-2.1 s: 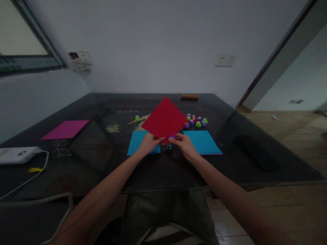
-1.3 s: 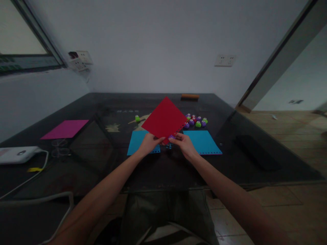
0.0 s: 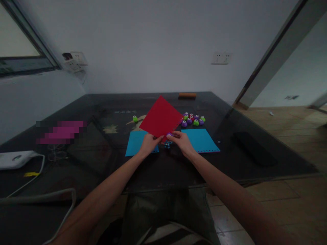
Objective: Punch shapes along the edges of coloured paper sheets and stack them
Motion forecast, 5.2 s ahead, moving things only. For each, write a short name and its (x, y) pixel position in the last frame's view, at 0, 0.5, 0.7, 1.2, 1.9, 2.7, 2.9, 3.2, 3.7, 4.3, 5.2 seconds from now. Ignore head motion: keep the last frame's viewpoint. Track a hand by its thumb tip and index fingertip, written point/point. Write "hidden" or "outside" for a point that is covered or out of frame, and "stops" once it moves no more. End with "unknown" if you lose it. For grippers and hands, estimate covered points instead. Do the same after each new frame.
red paper sheet: (161, 118) (157, 117) (157, 117) (157, 117) (155, 118) (162, 121) (162, 122) (162, 122) (164, 123) (164, 123) (179, 132)
purple craft punch: (169, 136) (169, 135) (171, 135) (171, 134) (176, 132) (193, 123) (193, 123) (198, 121) (207, 114) (206, 114) (205, 115)
left hand: (163, 136)/(164, 136) (161, 134)/(162, 135) (160, 134)/(162, 135) (160, 134)/(161, 135) (157, 132)/(155, 135) (160, 135)/(157, 139) (160, 135)/(158, 139) (161, 135)/(159, 138) (162, 136)/(161, 139) (162, 136)/(160, 139) (165, 136)/(165, 139)
right hand: (167, 136)/(167, 133) (170, 134)/(168, 133) (172, 131)/(169, 133) (173, 130)/(170, 133) (173, 134)/(172, 128) (192, 125)/(192, 122) (192, 125)/(192, 122) (194, 122)/(194, 118) (206, 117)/(206, 114) (206, 113)/(205, 112) (193, 131)/(193, 130)

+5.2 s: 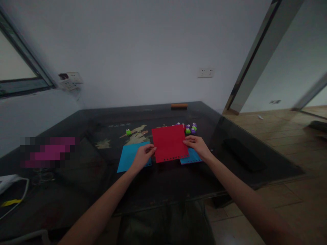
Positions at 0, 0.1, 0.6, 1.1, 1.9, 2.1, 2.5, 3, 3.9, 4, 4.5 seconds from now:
red paper sheet: (170, 143) (171, 143) (183, 137) (193, 143) (192, 147) (192, 147) (192, 148) (191, 150) stops
left hand: (157, 148)/(158, 151) (157, 148)/(158, 150) (169, 139)/(167, 132) (172, 144)/(175, 143) (180, 154)/(180, 149) stops
right hand: (183, 141)/(184, 140) (184, 140)/(185, 138) (194, 135)/(196, 134) (202, 140)/(202, 139) (200, 143)/(200, 142) (200, 143)/(200, 142) (200, 143)/(201, 142) (203, 144)/(203, 141) stops

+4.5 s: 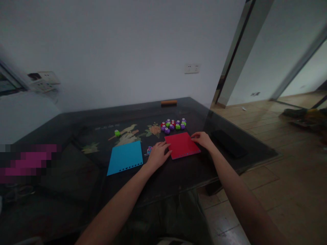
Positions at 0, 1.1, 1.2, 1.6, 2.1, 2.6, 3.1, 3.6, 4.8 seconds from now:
blue paper sheet: (126, 157) (126, 157) (126, 157) (126, 157) (126, 157) (126, 155) (126, 155) (123, 148) (130, 131)
left hand: (171, 151)/(171, 145) (114, 142)/(117, 141) (114, 144)/(117, 142) (117, 147)/(118, 145) (120, 155)/(117, 146) (121, 155)/(118, 145) (116, 149)/(117, 146) (111, 140)/(110, 139) (122, 140)/(123, 137)
right hand: (192, 139)/(192, 138) (192, 134)/(192, 132) (188, 131)/(187, 129) (145, 141)/(144, 139) (135, 149)/(140, 140) (136, 151)/(139, 141) (137, 150)/(139, 140) (136, 142)/(138, 138) (137, 138)/(136, 131)

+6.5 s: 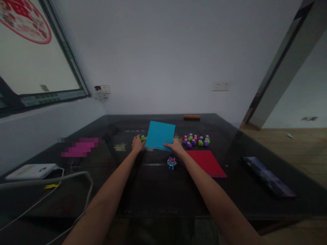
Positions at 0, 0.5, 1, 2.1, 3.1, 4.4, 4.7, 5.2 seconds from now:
blue paper sheet: (160, 135) (162, 135) (164, 133) (181, 136) (180, 136) (177, 140) stops
green craft punch: (143, 138) (145, 139) (150, 146) (167, 153) stops
left hand: (145, 141)/(141, 135) (147, 140)/(145, 138) (154, 146)/(152, 141) (169, 155)/(168, 151) (169, 156)/(168, 151) (167, 154)/(166, 152) stops
right hand: (164, 144)/(164, 139) (164, 143)/(165, 139) (166, 142)/(167, 138) (183, 147)/(183, 144) (181, 148)/(182, 144) (179, 151)/(180, 144) stops

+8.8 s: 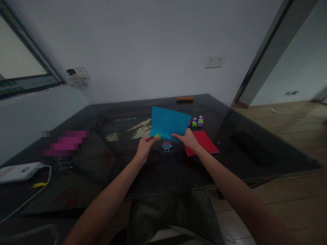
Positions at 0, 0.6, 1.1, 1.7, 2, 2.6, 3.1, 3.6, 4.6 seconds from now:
green craft punch: (157, 137) (158, 137) (158, 137) (157, 137) (158, 138) (160, 139) (163, 140) (164, 142) (162, 146)
left hand: (159, 137)/(159, 136) (159, 138)/(159, 136) (158, 137)/(159, 136) (158, 138)/(159, 135) (159, 138)/(160, 136) (161, 138)/(162, 137) (163, 140)/(164, 138) (165, 142)/(165, 141) (159, 151)/(169, 140)
right hand: (172, 134)/(173, 127) (172, 134)/(173, 125) (172, 135)/(173, 127) (172, 135)/(172, 130) (172, 135)/(173, 130) (174, 132)/(175, 128) (176, 132)/(177, 126) (178, 130)/(178, 125) (180, 128)/(180, 124)

